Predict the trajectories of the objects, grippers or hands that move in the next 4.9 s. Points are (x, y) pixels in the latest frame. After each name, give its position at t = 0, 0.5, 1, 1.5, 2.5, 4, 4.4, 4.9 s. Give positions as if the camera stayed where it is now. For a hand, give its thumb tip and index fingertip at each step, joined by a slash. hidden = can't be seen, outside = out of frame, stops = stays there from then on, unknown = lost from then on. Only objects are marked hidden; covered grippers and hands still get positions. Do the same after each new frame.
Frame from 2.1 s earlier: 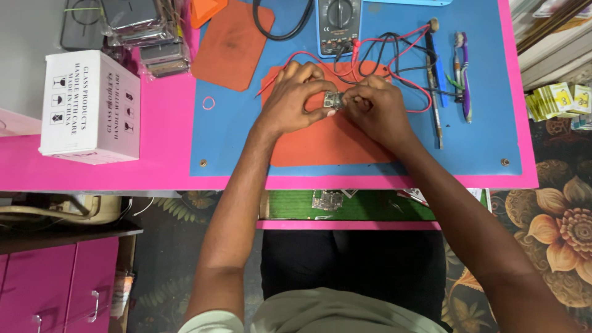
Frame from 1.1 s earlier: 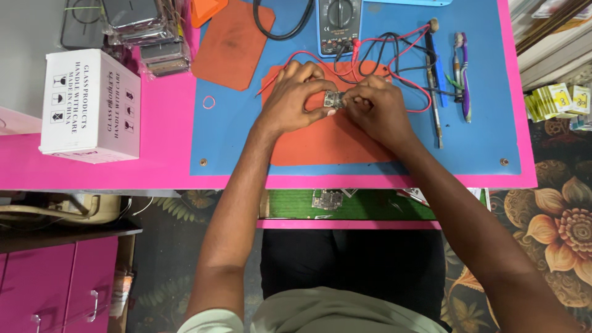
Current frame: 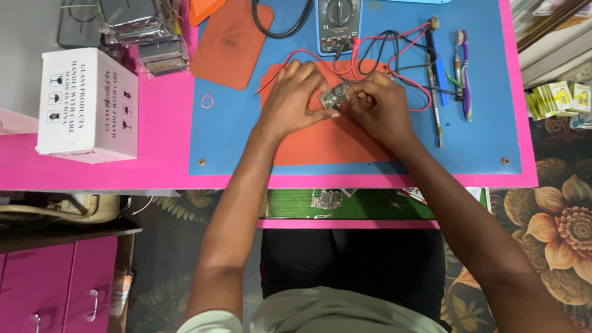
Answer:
thin metal scraping tool: (356, 94) (358, 94) (359, 93) (359, 93) (355, 98) (356, 90) (366, 79) (358, 86)
left hand: (336, 118)/(320, 92) (324, 119)/(340, 80) (336, 121)/(343, 78) (334, 122)/(339, 82) (334, 120)/(332, 85) (336, 120)/(332, 78) (338, 107)/(336, 79) (323, 116)/(333, 88)
right hand: (350, 100)/(352, 95) (350, 100)/(352, 96) (355, 96)/(355, 94) (357, 96)/(356, 95) (348, 106)/(348, 100) (360, 92)/(362, 91) (367, 81)/(371, 80) (360, 87)/(364, 85)

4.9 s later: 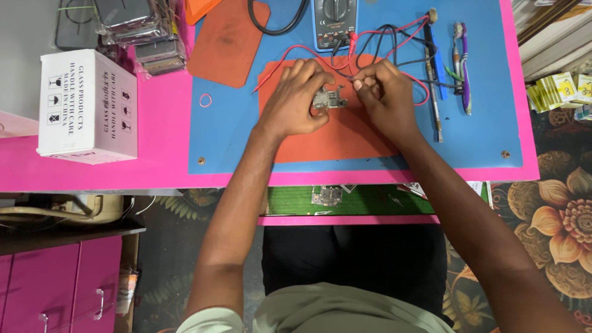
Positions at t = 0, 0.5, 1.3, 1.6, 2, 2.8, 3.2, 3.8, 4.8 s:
thin metal scraping tool: (355, 80) (350, 85) (350, 98) stops
left hand: (320, 112)/(330, 83) (338, 121)/(331, 85) (324, 119)/(333, 93) stops
right hand: (357, 82)/(361, 80) (356, 85)/(357, 83) (346, 103)/(343, 94) stops

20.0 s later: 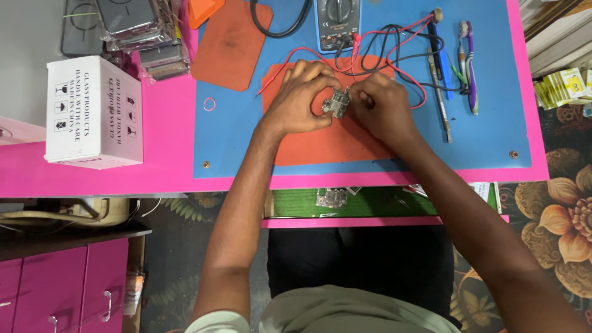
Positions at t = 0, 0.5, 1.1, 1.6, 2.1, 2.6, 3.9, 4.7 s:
thin metal scraping tool: (359, 94) (356, 95) (358, 94) (357, 95) (373, 73) (372, 73) (358, 87) (356, 96)
left hand: (327, 121)/(336, 94) (328, 121)/(336, 93) (327, 121)/(336, 92) (327, 120)/(335, 93) (334, 116)/(331, 88) (321, 101)/(338, 82) (319, 97)/(332, 67) (329, 117)/(337, 85)
right hand: (351, 100)/(352, 94) (349, 104)/(351, 96) (353, 101)/(351, 94) (352, 97)/(354, 93) (377, 74)/(377, 74) (375, 73)/(378, 73) (360, 90)/(358, 85) (352, 104)/(350, 94)

